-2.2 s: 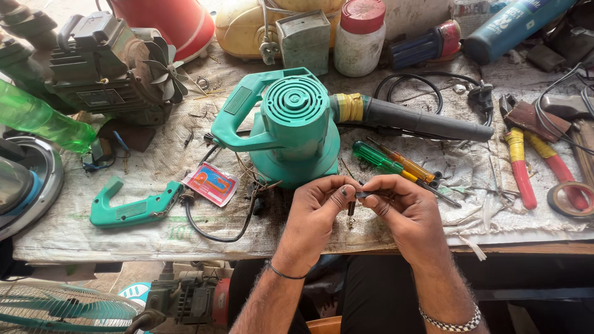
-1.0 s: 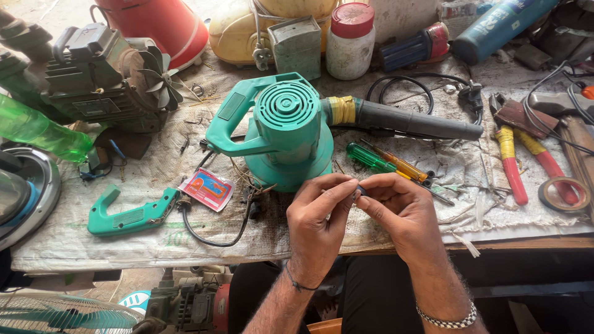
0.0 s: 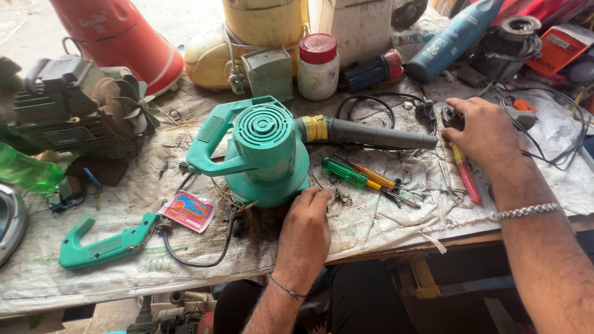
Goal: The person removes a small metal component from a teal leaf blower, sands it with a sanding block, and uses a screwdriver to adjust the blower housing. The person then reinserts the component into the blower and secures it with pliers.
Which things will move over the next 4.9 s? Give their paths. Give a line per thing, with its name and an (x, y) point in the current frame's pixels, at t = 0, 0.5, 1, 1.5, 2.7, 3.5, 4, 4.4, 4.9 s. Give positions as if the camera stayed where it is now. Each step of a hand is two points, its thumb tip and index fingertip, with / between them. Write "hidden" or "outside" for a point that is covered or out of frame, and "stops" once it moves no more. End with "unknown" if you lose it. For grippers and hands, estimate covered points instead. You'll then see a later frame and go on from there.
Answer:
reddish-brown sanding block: (459, 119) (418, 156) (357, 213) (334, 222) (320, 222) (321, 218) (325, 217) (326, 220) (333, 219)
small carbon brush with metal spring: (339, 196) (339, 196) (339, 196) (334, 196) (342, 208) (337, 211) (339, 210) (341, 210) (336, 226)
left hand: (321, 212)/(327, 194) (345, 218)/(326, 181) (344, 233)/(335, 227) (338, 243)/(325, 200) (334, 240)/(326, 203) (332, 238)/(324, 230) (332, 239)/(324, 227) (334, 240)/(324, 227) (336, 241)/(327, 228)
right hand: (447, 132)/(452, 100) (358, 177)/(354, 162) (363, 229)/(354, 203) (338, 227)/(330, 205) (342, 216)/(339, 201) (339, 214)/(334, 205) (340, 224)/(335, 212) (343, 221)/(334, 219) (343, 226)/(337, 218)

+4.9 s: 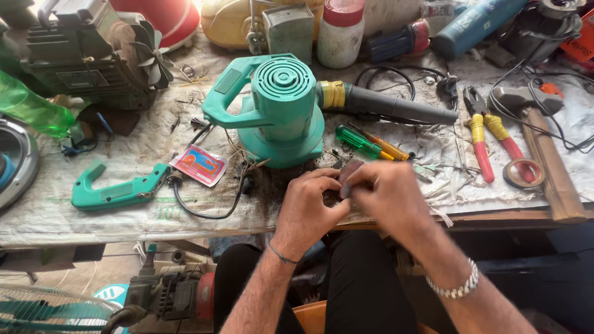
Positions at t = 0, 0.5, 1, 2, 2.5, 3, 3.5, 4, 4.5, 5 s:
reddish-brown sanding block: (350, 174) (349, 177) (341, 179) (342, 186) (339, 187) (337, 188) (351, 177) (349, 177) (339, 182) (337, 185)
small carbon brush with metal spring: (347, 189) (345, 193) (336, 189) (345, 171) (342, 180) (339, 190) (385, 155) (360, 167) (351, 166) (346, 173)
left hand: (347, 202)/(339, 189) (347, 201)/(340, 184) (352, 202)/(338, 162) (350, 200)/(332, 152) (350, 200)/(331, 151) (350, 202)/(332, 154) (352, 201)/(335, 154) (352, 200)/(336, 155) (346, 201)/(330, 151) (346, 201)/(331, 153)
right hand: (356, 188)/(350, 179) (353, 188)/(349, 182) (351, 188)/(342, 184) (350, 181)/(345, 174) (349, 181)/(342, 175) (350, 186)/(343, 179) (401, 151)/(394, 148) (362, 173)/(363, 166) (354, 178)/(350, 165) (349, 180)/(346, 172)

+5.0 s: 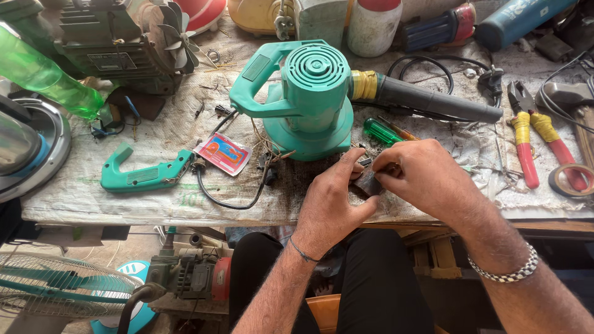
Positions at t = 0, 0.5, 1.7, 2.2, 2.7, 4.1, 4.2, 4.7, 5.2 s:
reddish-brown sanding block: (368, 183) (370, 182) (379, 176) (378, 179) (375, 180) (355, 164) (361, 168) (368, 175) (363, 178)
small carbon brush with metal spring: (376, 171) (374, 168) (412, 145) (424, 130) (388, 133) (375, 133) (375, 130) (402, 117) (375, 163)
left hand: (375, 200)/(363, 149) (378, 199)/(364, 145) (379, 198)/(361, 148) (371, 199)/(363, 152) (360, 201)/(351, 164) (343, 184)/(325, 157) (352, 191)/(337, 162) (364, 197)/(359, 163) (369, 197)/(359, 162)
right hand: (380, 178)/(376, 169) (379, 179)/(371, 174) (427, 138)/(420, 136) (419, 137)/(423, 127) (385, 140)/(382, 130) (376, 153)/(373, 130) (384, 144)/(377, 126) (409, 119)/(404, 115) (375, 171)/(376, 159)

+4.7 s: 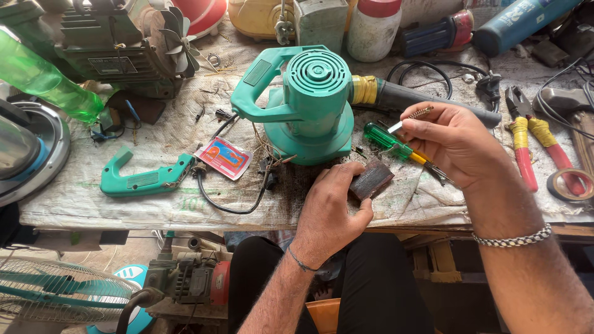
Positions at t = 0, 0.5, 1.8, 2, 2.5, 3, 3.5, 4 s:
reddish-brown sanding block: (370, 180) (365, 183) (360, 188) (354, 192) (355, 188) (360, 185) (368, 179) (369, 179)
small carbon brush with metal spring: (403, 122) (376, 167) (359, 180) (361, 178) (364, 173) (368, 168) (380, 155) (402, 157)
left hand: (366, 202)/(361, 167) (371, 202)/(361, 167) (368, 201)/(354, 194) (368, 201)/(351, 196) (367, 200)/(348, 192) (368, 201)/(345, 182) (369, 198)/(347, 174) (371, 200)/(349, 177)
right hand: (410, 124)/(405, 120) (377, 175)/(377, 163) (373, 177)/(367, 176) (375, 186)/(363, 181) (371, 181)/(362, 179) (376, 186)/(364, 179) (390, 159)/(382, 153) (414, 161)/(405, 152)

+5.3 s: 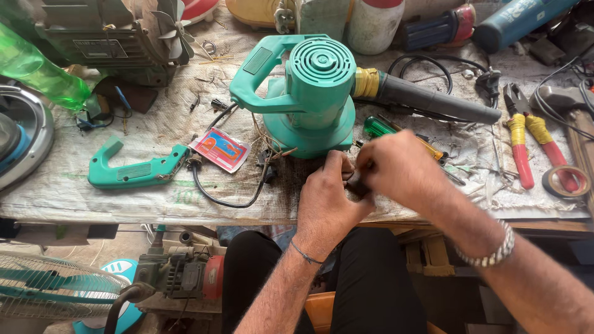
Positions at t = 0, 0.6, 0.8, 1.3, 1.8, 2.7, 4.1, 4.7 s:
reddish-brown sanding block: (357, 184) (355, 184) (355, 186) (357, 188) (373, 174) (388, 180) (357, 185) (365, 186)
small carbon brush with metal spring: (360, 172) (357, 176) (356, 177) (354, 181) (393, 166) (404, 160) hidden (365, 173)
left hand: (373, 196)/(350, 169) (370, 196)/(349, 167) (374, 197)/(347, 169) (377, 200)/(348, 170) (373, 194)/(355, 166) (381, 199)/(385, 165) (371, 189)/(349, 149) (375, 196)/(351, 149)
right hand: (371, 169)/(363, 162) (367, 172)/(357, 166) (364, 173)/(357, 166) (373, 172)/(366, 165) (394, 168)/(395, 161) (405, 165)/(408, 153) (371, 174)/(363, 168) (373, 177)/(371, 168)

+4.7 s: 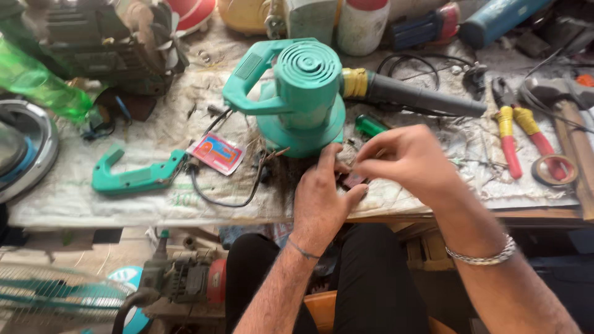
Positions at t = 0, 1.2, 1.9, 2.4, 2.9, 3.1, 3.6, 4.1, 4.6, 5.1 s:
teal leaf blower: (305, 96) (305, 96) (319, 102) (317, 108) (305, 107) (296, 108) (293, 104) (293, 104) (286, 105) (286, 105)
reddish-brown sanding block: (354, 180) (364, 166) (386, 158) stops
small carbon brush with metal spring: (354, 168) (373, 139) (360, 77) (348, 84) (332, 78) (318, 79) (320, 73) (308, 80) (303, 84) (303, 81)
left hand: (365, 190)/(340, 146) (362, 183)/(348, 147) (342, 98)/(324, 40) (339, 102)/(332, 46) (324, 99)/(318, 40) (312, 102)/(309, 42) (307, 107)/(300, 45) (301, 110)/(302, 48) (301, 110)/(297, 47) (302, 105)/(294, 44)
right hand: (361, 171)/(358, 163) (379, 147)/(379, 136) (363, 86)/(364, 74) (351, 88)/(354, 75) (333, 85)/(336, 74) (320, 86)/(322, 73) (323, 81)/(326, 68) (310, 90)/(311, 76) stops

